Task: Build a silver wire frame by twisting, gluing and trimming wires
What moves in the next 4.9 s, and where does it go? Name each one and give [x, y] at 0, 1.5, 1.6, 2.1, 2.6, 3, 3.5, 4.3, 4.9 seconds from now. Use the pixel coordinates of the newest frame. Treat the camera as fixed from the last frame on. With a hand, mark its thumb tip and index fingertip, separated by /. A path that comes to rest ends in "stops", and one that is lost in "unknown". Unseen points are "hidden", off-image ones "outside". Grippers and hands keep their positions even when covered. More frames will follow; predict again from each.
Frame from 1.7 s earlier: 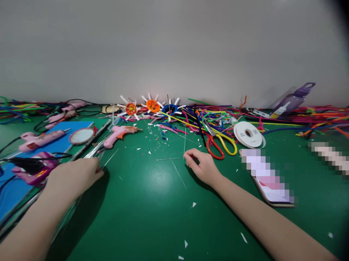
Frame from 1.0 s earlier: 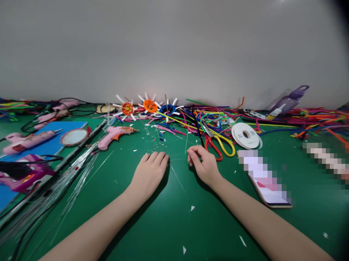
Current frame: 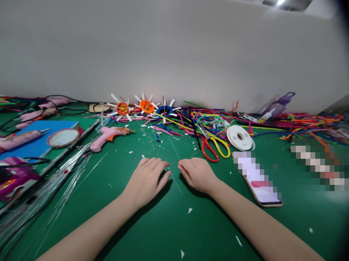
thin silver wire frame: [176, 152] [183, 153] [183, 152] [187, 146] [185, 146] [184, 144] [184, 144] [193, 142] [188, 146]
short silver wire: [172, 164] [168, 164] [168, 164] [167, 164] [150, 153] [130, 163] [128, 164] stops
thin silver wire: [176, 182] [176, 182] [176, 182] [176, 182] [176, 182] [176, 182] [176, 182] [162, 169] [172, 157]
left hand: [169, 173]/[168, 169] [156, 164]/[153, 166] [157, 165]/[154, 166] [155, 165]/[155, 167] [144, 159]/[140, 163] [116, 170]/[113, 174] [154, 170]/[156, 170] [172, 192]/[177, 194] [172, 189]/[178, 187]
right hand: [180, 167]/[179, 168] [191, 152]/[189, 154] [191, 151]/[189, 154] [186, 154]/[185, 157] [186, 155]/[185, 157] [186, 154]/[185, 157] [188, 152]/[186, 154] [199, 144]/[194, 145] [192, 149]/[187, 148]

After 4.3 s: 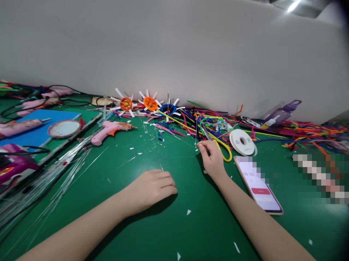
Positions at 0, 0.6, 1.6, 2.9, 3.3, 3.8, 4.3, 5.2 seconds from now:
thin silver wire frame: [196, 143] [191, 147] [191, 145] [197, 146] [186, 152] [146, 156] [148, 154] [175, 146]
thin silver wire: [162, 167] [173, 157] [173, 157] [169, 160] [169, 171] [161, 177] [162, 169] [169, 168]
left hand: [173, 193]/[177, 194] [173, 189]/[178, 187] [170, 192]/[174, 189] [165, 199]/[173, 194] [146, 166]/[149, 166] [145, 154]/[145, 153] [147, 151]/[147, 151] [156, 167]/[162, 166]
right hand: [202, 146]/[197, 146] [195, 150]/[190, 149] [193, 151]/[191, 147] [200, 147]/[199, 141] [197, 154]/[186, 154] [182, 169]/[176, 159] [174, 163]/[169, 162] [176, 146]/[175, 143]

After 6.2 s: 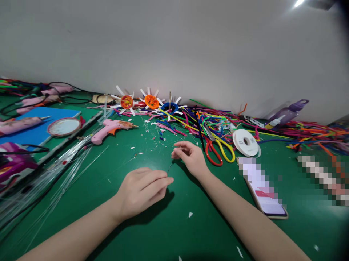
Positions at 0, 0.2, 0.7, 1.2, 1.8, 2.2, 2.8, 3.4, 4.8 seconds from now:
short silver wire: [128, 161] [128, 161] [128, 161] [128, 161] [128, 161] [128, 161] [128, 164] [144, 162] hidden
thin silver wire: [170, 168] [169, 169] [169, 168] [171, 171] [171, 175] [171, 175] [173, 178] stops
left hand: [163, 183]/[172, 181] [163, 183]/[171, 182] [163, 184]/[171, 183] [164, 188]/[173, 188] [155, 176]/[163, 172] [116, 164]/[107, 168] [108, 172]/[106, 175] [131, 171]/[128, 174] [144, 175]/[146, 175]

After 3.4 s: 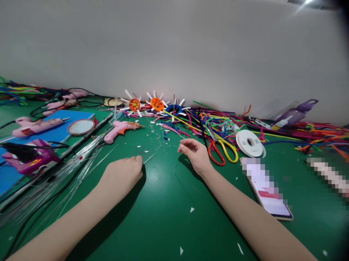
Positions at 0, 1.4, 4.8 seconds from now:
short silver wire: [149, 158] hidden [118, 155]
left hand: [138, 167]/[135, 170] [149, 170]/[151, 171] [107, 156]/[104, 156]

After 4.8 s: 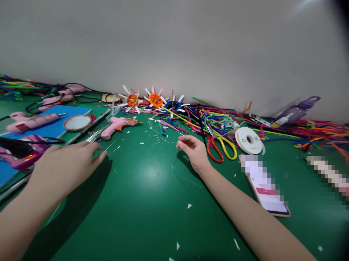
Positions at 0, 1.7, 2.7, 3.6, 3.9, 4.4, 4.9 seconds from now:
pink glue gun with stained nozzle: [117, 124] hidden [141, 138] stops
thin silver wire: [174, 170] [175, 168] [174, 168] [180, 165] [182, 162] [184, 163] [179, 167]
right hand: [180, 143]/[179, 139] [182, 140]/[182, 137] [183, 139]/[183, 136] [183, 139]/[183, 136] [187, 136]/[185, 135] [190, 135]/[184, 140] [183, 141]/[182, 136]

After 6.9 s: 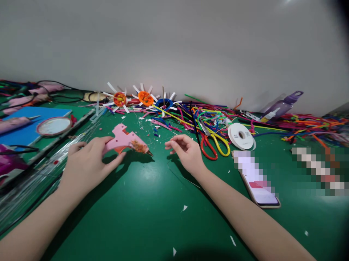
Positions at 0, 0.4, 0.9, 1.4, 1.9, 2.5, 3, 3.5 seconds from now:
pink glue gun with stained nozzle: [125, 139] [126, 139] [130, 142] [133, 144] [137, 146] [141, 148] stops
thin silver wire frame: [172, 138] [171, 140] [169, 147] stops
thin silver wire: [174, 173] [170, 174] [162, 173] stops
left hand: [123, 153]/[113, 139] [124, 153]/[114, 139] [127, 155]/[117, 142] [126, 156]/[120, 144] [129, 159]/[124, 146] [132, 159]/[129, 148] stops

